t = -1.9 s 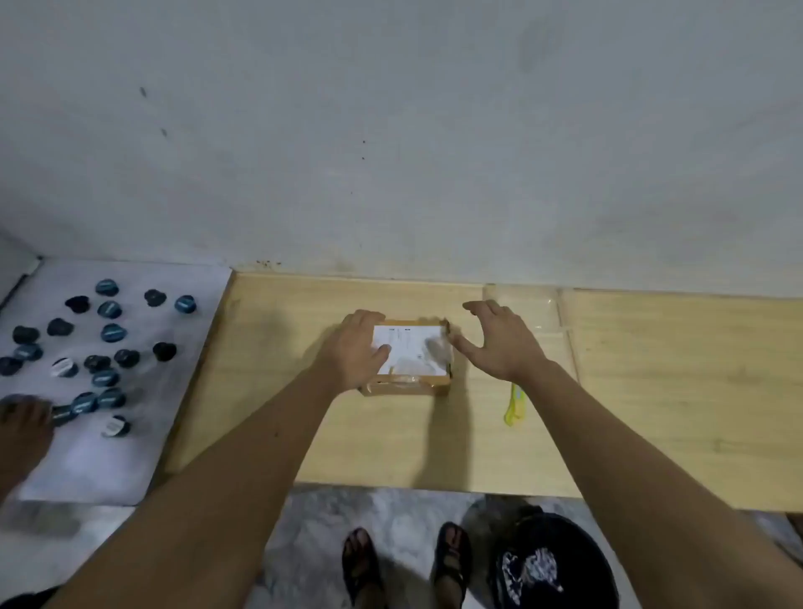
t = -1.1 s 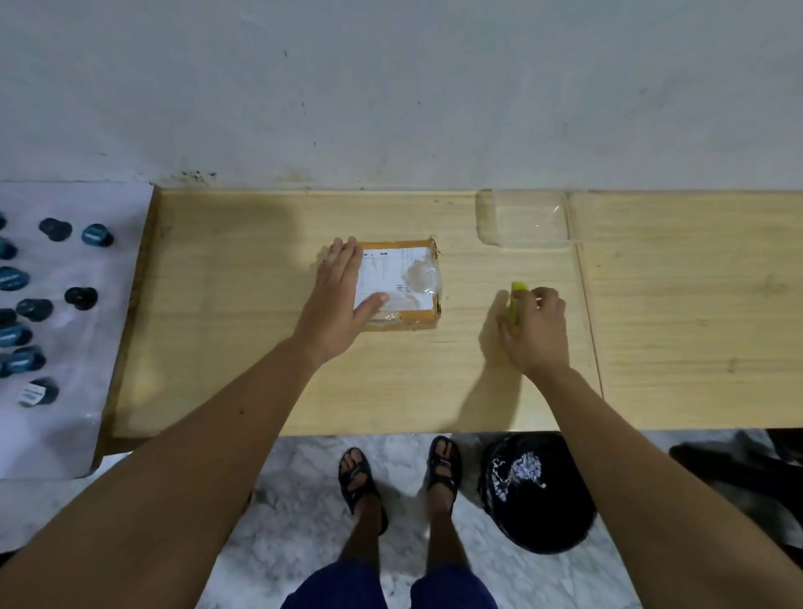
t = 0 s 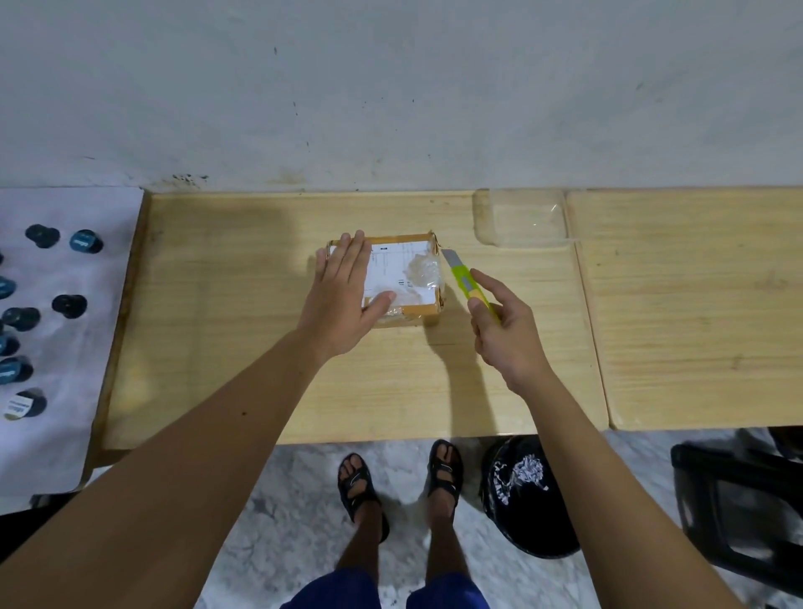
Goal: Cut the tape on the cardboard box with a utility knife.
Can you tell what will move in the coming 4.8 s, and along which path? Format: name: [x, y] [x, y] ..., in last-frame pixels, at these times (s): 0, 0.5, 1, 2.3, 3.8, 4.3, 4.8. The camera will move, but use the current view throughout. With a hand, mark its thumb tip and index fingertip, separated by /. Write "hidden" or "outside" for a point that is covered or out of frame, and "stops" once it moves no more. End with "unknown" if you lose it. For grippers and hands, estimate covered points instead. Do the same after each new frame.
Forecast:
cardboard box with white label: [391, 278] [389, 278] [391, 279] [389, 272] [458, 285] stops
yellow-green utility knife: [472, 288] [460, 284] [464, 293] [463, 300] [519, 324] [519, 323] [495, 364]
left hand: [388, 290]/[364, 244] [396, 295]/[361, 242] [395, 292]/[362, 239] [397, 283]/[356, 238] [425, 337]/[425, 269] [433, 339]/[433, 268] [440, 336]/[433, 266]
right hand: [475, 300]/[471, 273] [464, 292]/[454, 264] [474, 303]/[458, 276] [470, 313]/[457, 281] [518, 330]/[520, 302] [515, 332]/[516, 303] [489, 366]/[492, 334]

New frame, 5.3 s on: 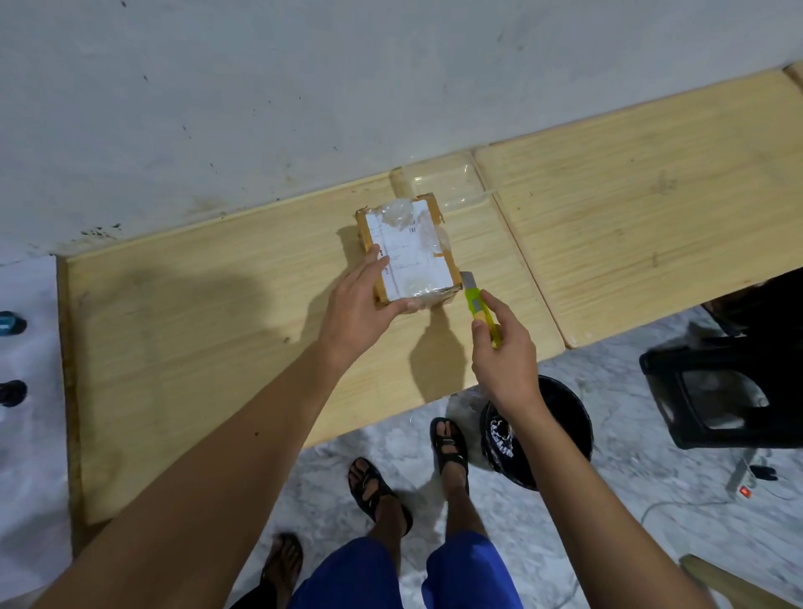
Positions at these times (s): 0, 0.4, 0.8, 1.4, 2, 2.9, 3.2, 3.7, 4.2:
cardboard box with white label: [408, 251] [417, 254] [427, 253] [427, 243] [428, 237] stops
yellow-green utility knife: [481, 311] [497, 321] [486, 312] [488, 278] [499, 278] [513, 272] [513, 280] [557, 229] [566, 234]
left hand: [415, 303]/[386, 255] [399, 302]/[386, 212] [426, 306]/[388, 220] [438, 283]/[385, 216] [441, 269]/[382, 215] [441, 272]/[384, 220] [440, 270]/[383, 219] [437, 270]/[383, 224] [435, 275]/[382, 217]
right hand: [481, 319]/[482, 290] [499, 331]/[500, 299] [487, 323]/[489, 294] [487, 288]/[490, 261] [502, 286]/[497, 260] [517, 285]/[506, 287] [509, 299]/[497, 259] [551, 232]/[557, 229] [557, 239]/[572, 235]

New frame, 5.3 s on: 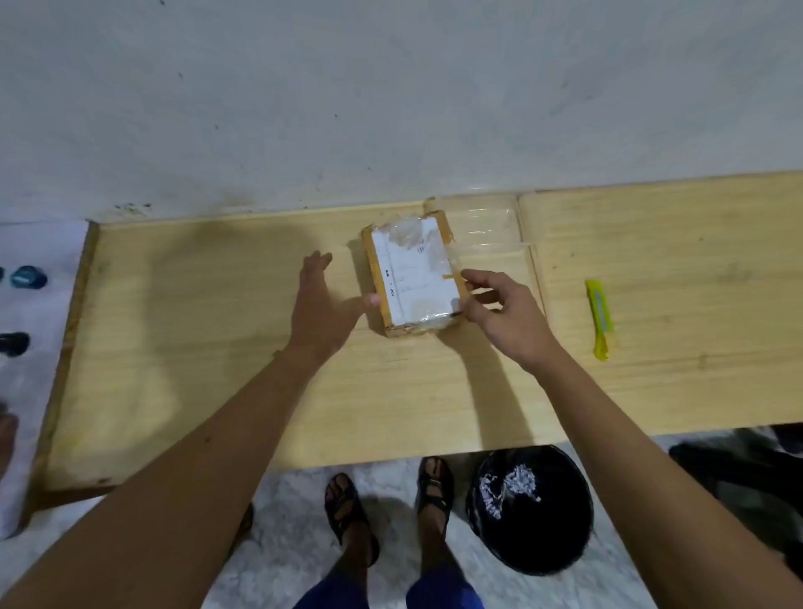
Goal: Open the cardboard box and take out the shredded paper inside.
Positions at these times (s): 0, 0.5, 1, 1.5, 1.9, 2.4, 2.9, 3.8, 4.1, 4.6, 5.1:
cardboard box with white label: [414, 272] [336, 276] [329, 273] [327, 276] [320, 268] [322, 265] [327, 276] stops
white shredded paper: hidden hidden hidden [325, 278] [325, 278] [325, 278] [317, 290] [311, 295] [311, 293] [309, 295] [297, 286]
left hand: [383, 296]/[329, 259] [311, 289]/[279, 272] [332, 345]/[269, 271] [321, 340]/[274, 261] [314, 339]/[255, 255] [309, 343]/[262, 241] [298, 349]/[270, 250] [301, 335]/[269, 245] stops
right hand: [461, 301]/[465, 276] [359, 344]/[360, 315] [384, 305]/[369, 249] [356, 216]/[352, 205] [332, 185]/[329, 162] [339, 176]/[345, 137] [335, 310]/[315, 259] [341, 311]/[333, 279] [341, 316]/[335, 276] [346, 314]/[338, 274] [338, 311]/[332, 274]

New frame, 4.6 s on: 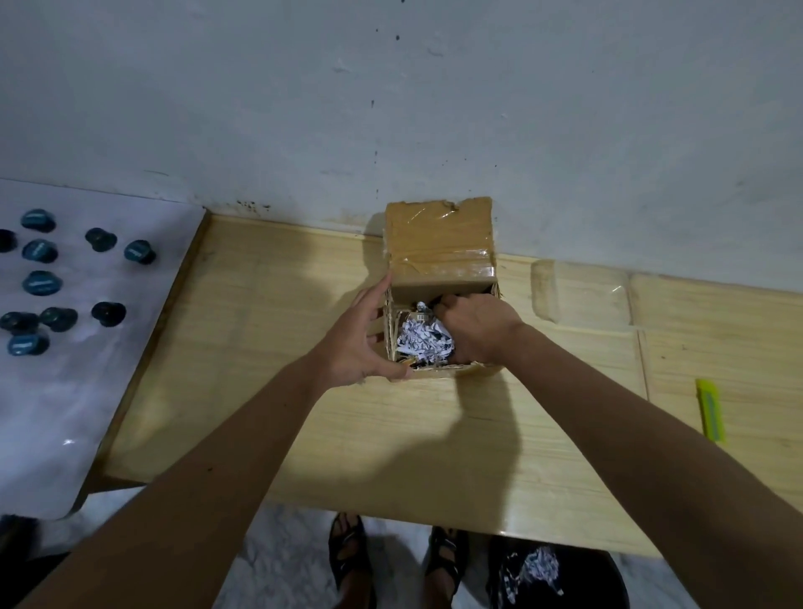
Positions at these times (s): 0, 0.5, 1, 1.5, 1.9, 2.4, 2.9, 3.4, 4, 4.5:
white shredded paper: [424, 335] [428, 327] [515, 316] [539, 393] [541, 393] [546, 407] [547, 392] stops
left hand: [412, 377]/[392, 275] [410, 378]/[390, 277] [405, 380]/[389, 274] [395, 385]/[390, 273] [393, 383]/[388, 274] stops
right hand: [447, 359]/[443, 316] [446, 357]/[442, 316] [521, 358]/[531, 324] [536, 420]/[537, 369] [547, 413]/[539, 349] [567, 354]/[556, 349] [537, 355]/[536, 338] [487, 316]/[485, 308] [415, 341]/[417, 304] [403, 339]/[395, 318]

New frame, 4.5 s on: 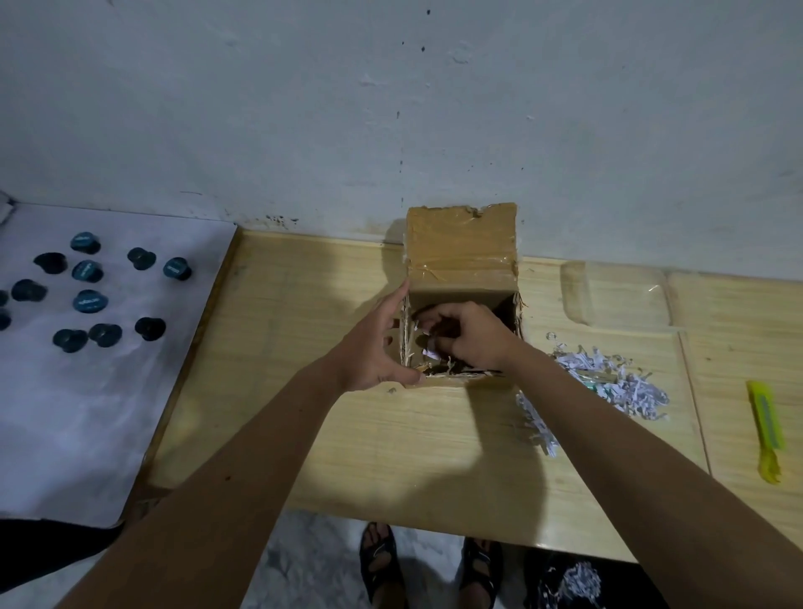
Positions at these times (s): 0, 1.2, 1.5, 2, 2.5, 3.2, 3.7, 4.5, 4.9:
left hand: [424, 385]/[408, 284] [425, 384]/[411, 284] [425, 384]/[411, 284] [427, 383]/[411, 283] [427, 384]/[413, 284] [427, 385]/[411, 282] [425, 382]/[420, 277] [492, 377]/[465, 280] [565, 476]/[587, 395]
right hand: [432, 345]/[423, 325] [439, 372]/[419, 353] [442, 351]/[428, 325] [442, 346]/[436, 324] [459, 371]/[416, 353] [435, 374]/[424, 371] [574, 342]/[563, 339] [626, 392]/[616, 374] [600, 458]/[602, 364]

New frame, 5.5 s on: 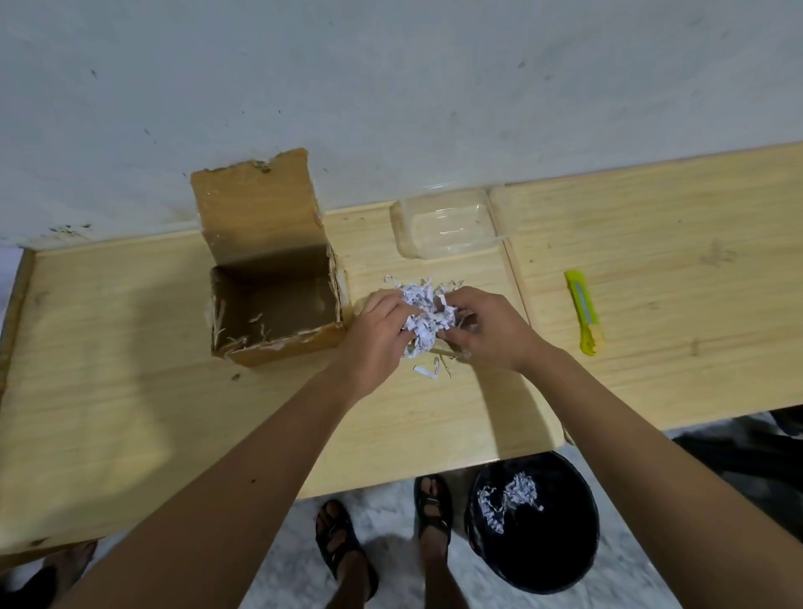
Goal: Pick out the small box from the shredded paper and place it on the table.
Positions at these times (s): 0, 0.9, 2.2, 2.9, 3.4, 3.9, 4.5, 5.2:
small gold box: [442, 350] [442, 350] [517, 262] [511, 268] stops
small gold box with green tubes: [426, 322] [426, 322] [426, 322] [426, 322] [432, 327] [437, 334] [499, 295] [517, 281]
left hand: [407, 330]/[413, 313] [421, 303]/[409, 300] [409, 309]/[399, 298] [417, 308]/[403, 300] [412, 310]/[402, 303] [410, 312]/[403, 305] [417, 315]/[414, 295] [411, 322]/[410, 298]
right hand: [441, 333]/[437, 312] [441, 302]/[443, 292] [541, 281]/[538, 253] [517, 274]/[519, 247] [437, 341]/[433, 312] [437, 350]/[433, 322] [526, 307]/[526, 275] [537, 298]/[544, 266]

